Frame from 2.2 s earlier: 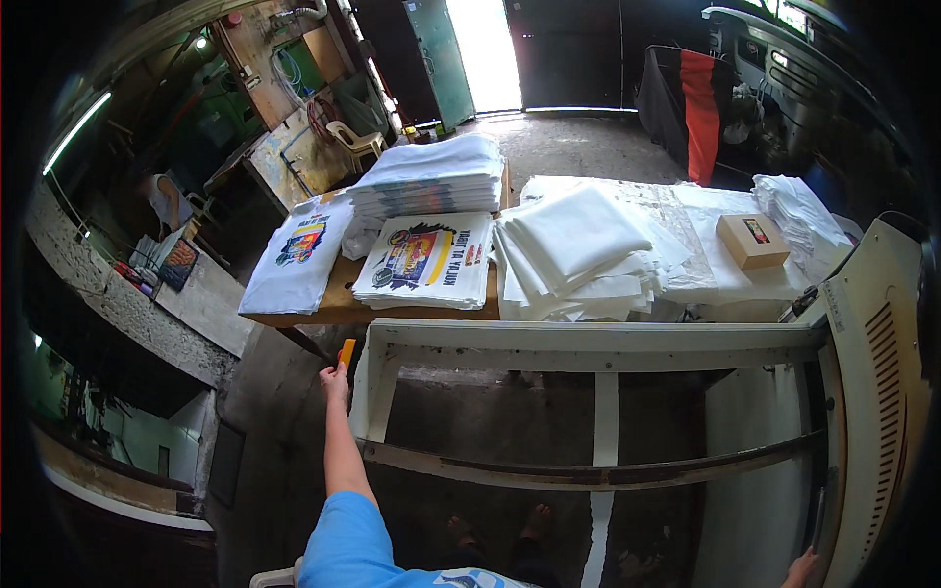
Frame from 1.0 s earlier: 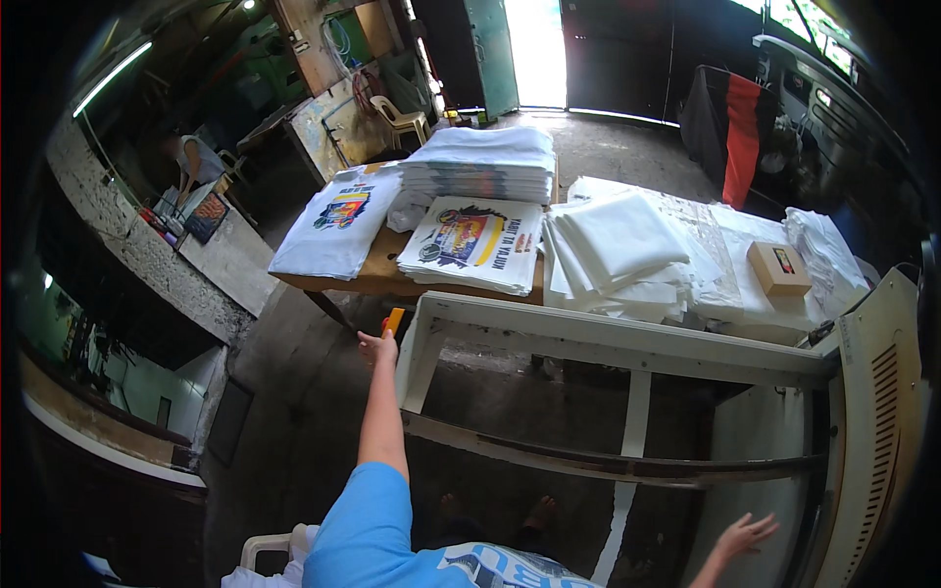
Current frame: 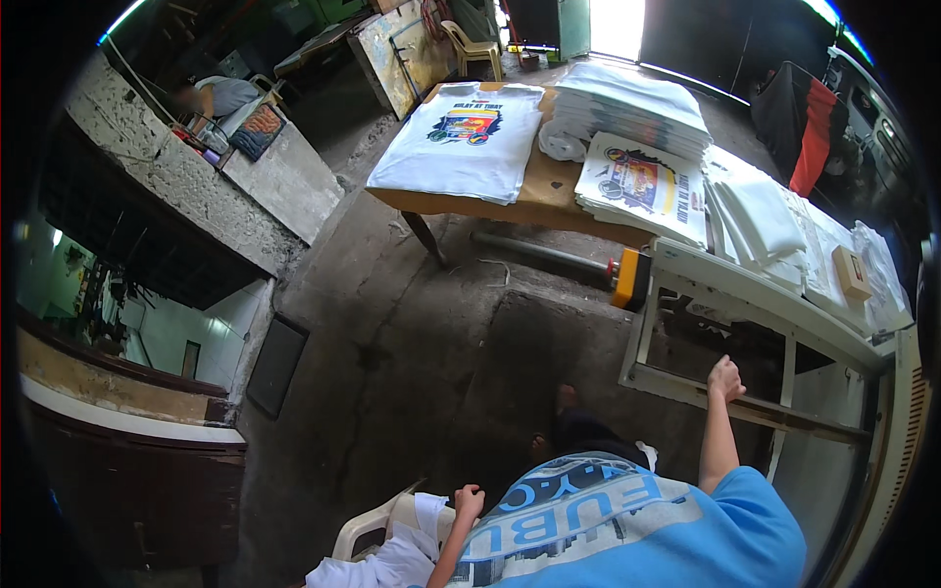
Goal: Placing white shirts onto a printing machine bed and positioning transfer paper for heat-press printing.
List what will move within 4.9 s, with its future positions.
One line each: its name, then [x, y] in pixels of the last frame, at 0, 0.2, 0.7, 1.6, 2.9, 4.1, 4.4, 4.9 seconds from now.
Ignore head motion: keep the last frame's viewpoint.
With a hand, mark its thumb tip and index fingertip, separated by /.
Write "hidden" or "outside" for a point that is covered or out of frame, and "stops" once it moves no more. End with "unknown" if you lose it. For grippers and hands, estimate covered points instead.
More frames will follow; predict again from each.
printed transfer paper sheet: [643, 184] [643, 184] [643, 184] [647, 186] [621, 135] [500, 163] [491, 159] [483, 149]
left hand: [485, 491]/[477, 485] [489, 432]/[488, 429] [488, 298]/[492, 298] [593, 203]/[602, 182] [560, 136]/[560, 135] [441, 169]/[440, 167] [435, 163]/[434, 160] [577, 202]/[587, 183]
right hand: [730, 356]/[726, 368] [731, 361]/[728, 375] [731, 360]/[723, 369] [701, 271]/[683, 294] [699, 272]/[683, 296] unknown

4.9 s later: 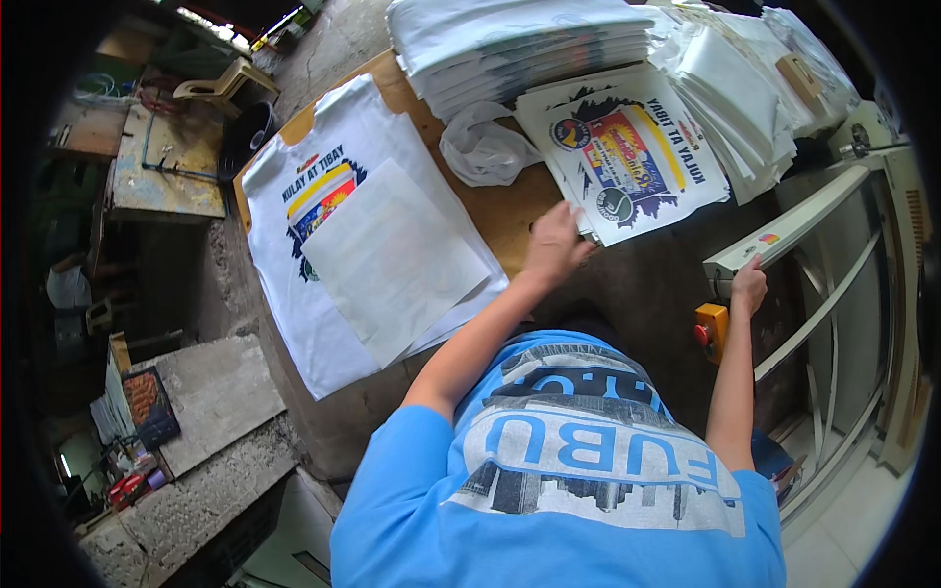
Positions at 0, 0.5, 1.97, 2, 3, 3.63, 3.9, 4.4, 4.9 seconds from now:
printed transfer paper sheet: [623, 153] [629, 157] [379, 259] [379, 259] [379, 259] hidden hidden hidden hidden
printed transfer paper sheet: hidden [619, 147] [619, 147] [619, 147] [614, 149] [381, 176] [361, 260] [366, 273] [366, 273]
left hand: [583, 247]/[576, 212] [600, 203]/[605, 200] [373, 303]/[353, 301] [390, 282]/[373, 274] [610, 211]/[599, 210] [343, 278]/[346, 277] [347, 346]/[348, 347] [348, 349]/[339, 352] [589, 248]/[604, 230]

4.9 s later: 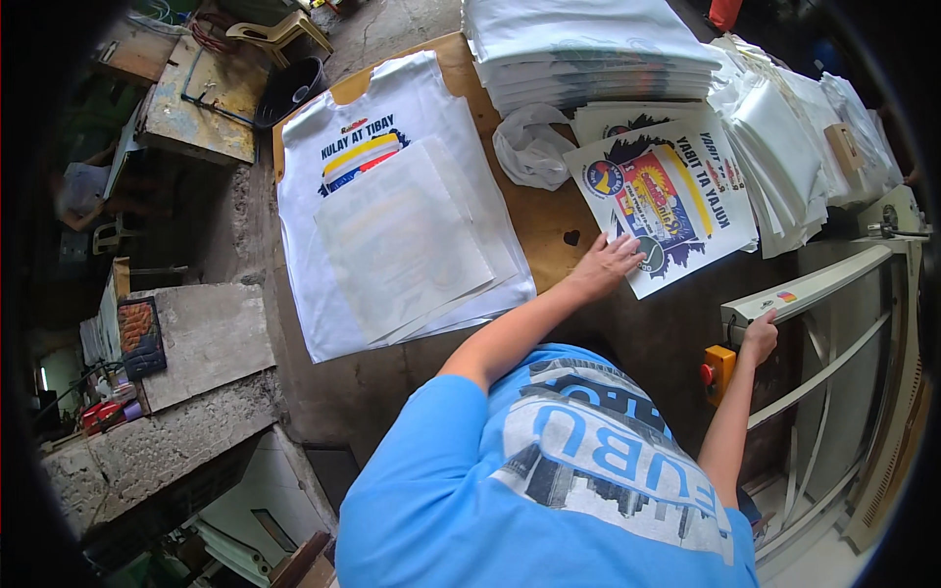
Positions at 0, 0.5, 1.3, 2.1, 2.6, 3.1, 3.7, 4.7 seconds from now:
printed transfer paper sheet: [660, 200] [628, 143] [389, 242] [385, 249] [385, 249] [385, 249] [385, 249] hidden
printed transfer paper sheet: hidden hidden [666, 177] [666, 177] [666, 177] [668, 179] [665, 173] [338, 235]
left hand: [618, 268]/[636, 253] [519, 170]/[520, 177] [363, 324]/[362, 331] [640, 253]/[647, 223] [640, 252]/[643, 242] [641, 246]/[638, 245] [648, 230]/[651, 226] [343, 323]/[338, 322]

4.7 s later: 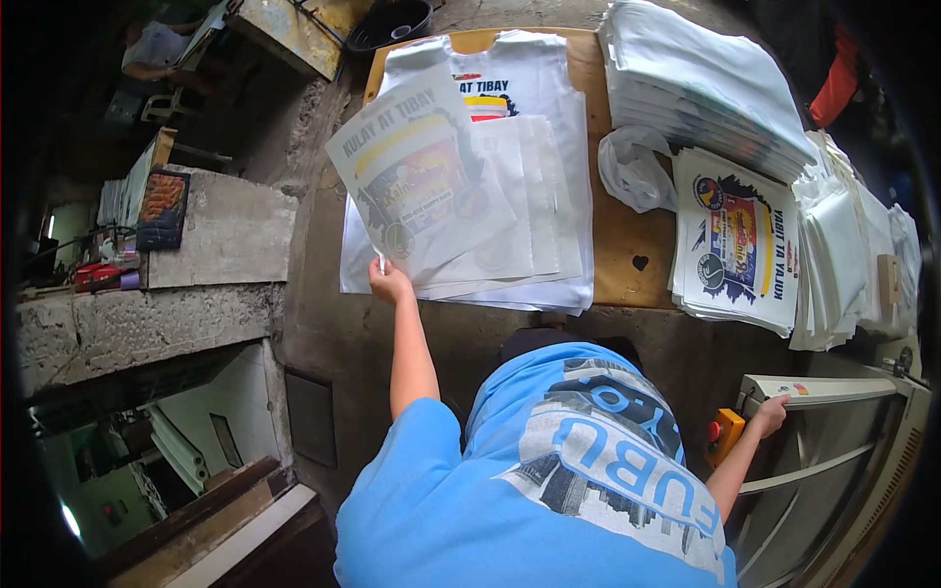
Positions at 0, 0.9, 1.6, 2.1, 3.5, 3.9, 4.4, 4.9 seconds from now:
printed transfer paper sheet: [416, 173] [435, 208] [459, 204] [459, 204] [459, 204] hidden hidden hidden
printed transfer paper sheet: [738, 240] [738, 240] [738, 240] [733, 248] [746, 183] [512, 107] [438, 196] [437, 204]
left hand: [386, 261]/[381, 259] [373, 262]/[369, 256] [624, 258]/[632, 233] [681, 300]/[685, 297] [665, 186]/[671, 189] [426, 199]/[428, 194] [373, 273]/[372, 270] [384, 283]/[376, 297]

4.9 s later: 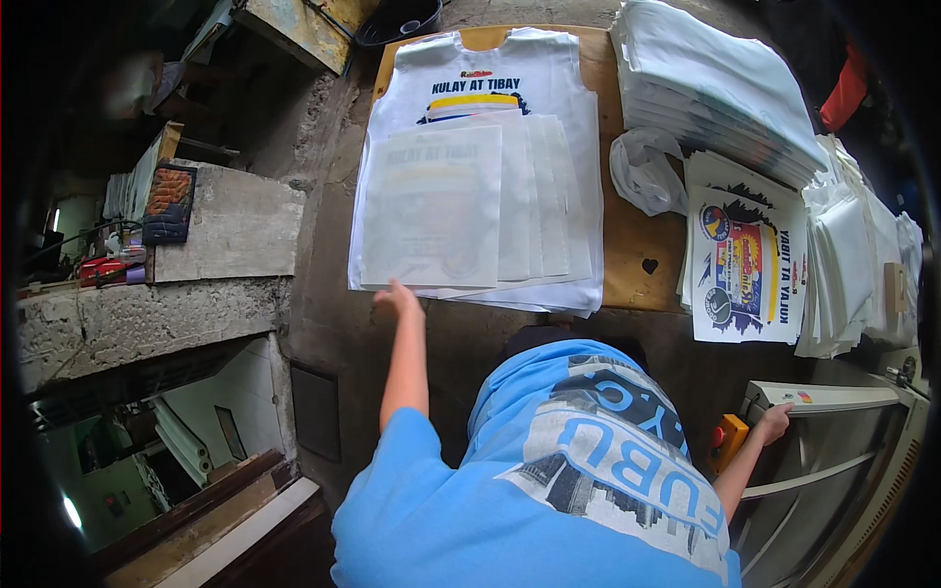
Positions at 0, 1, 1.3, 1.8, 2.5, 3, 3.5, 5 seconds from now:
printed transfer paper sheet: [432, 207] [432, 207] [432, 207] [432, 207] [462, 187] [767, 173] [735, 240] [726, 234]
left hand: [388, 282]/[380, 296] [455, 269]/[444, 277] [499, 280]/[468, 252] [507, 299]/[506, 247] [482, 253]/[493, 230] [720, 222]/[753, 197] [740, 314]/[746, 302] [582, 253]/[585, 219]

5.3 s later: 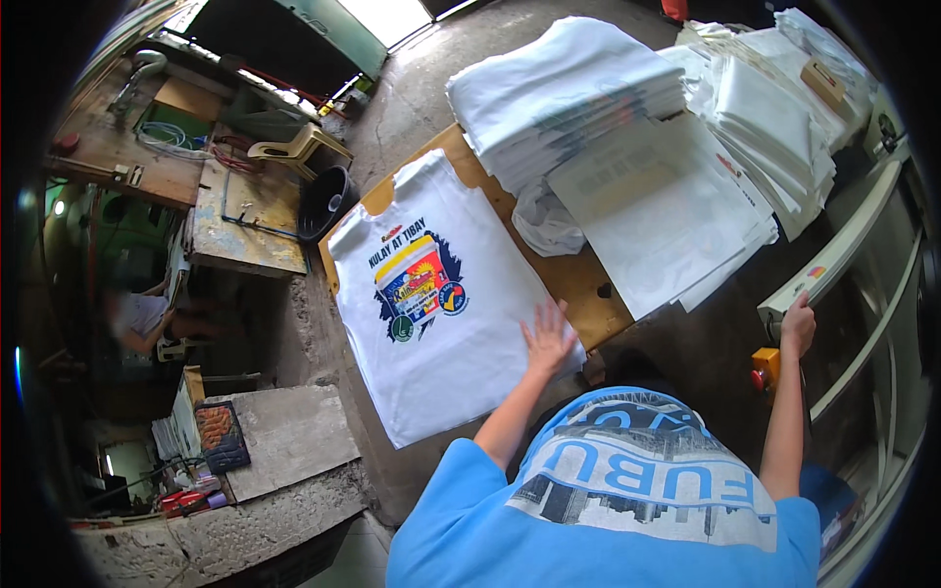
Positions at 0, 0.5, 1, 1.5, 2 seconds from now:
left hand: [575, 334]/[562, 305] [601, 367]/[580, 328] [593, 375]/[586, 335] [577, 373]/[584, 352] [592, 352]/[587, 334]
right hand: [806, 291]/[798, 313] [803, 292]/[791, 314] [805, 292]/[793, 312] [813, 372]/[806, 384] [814, 390]/[804, 397]

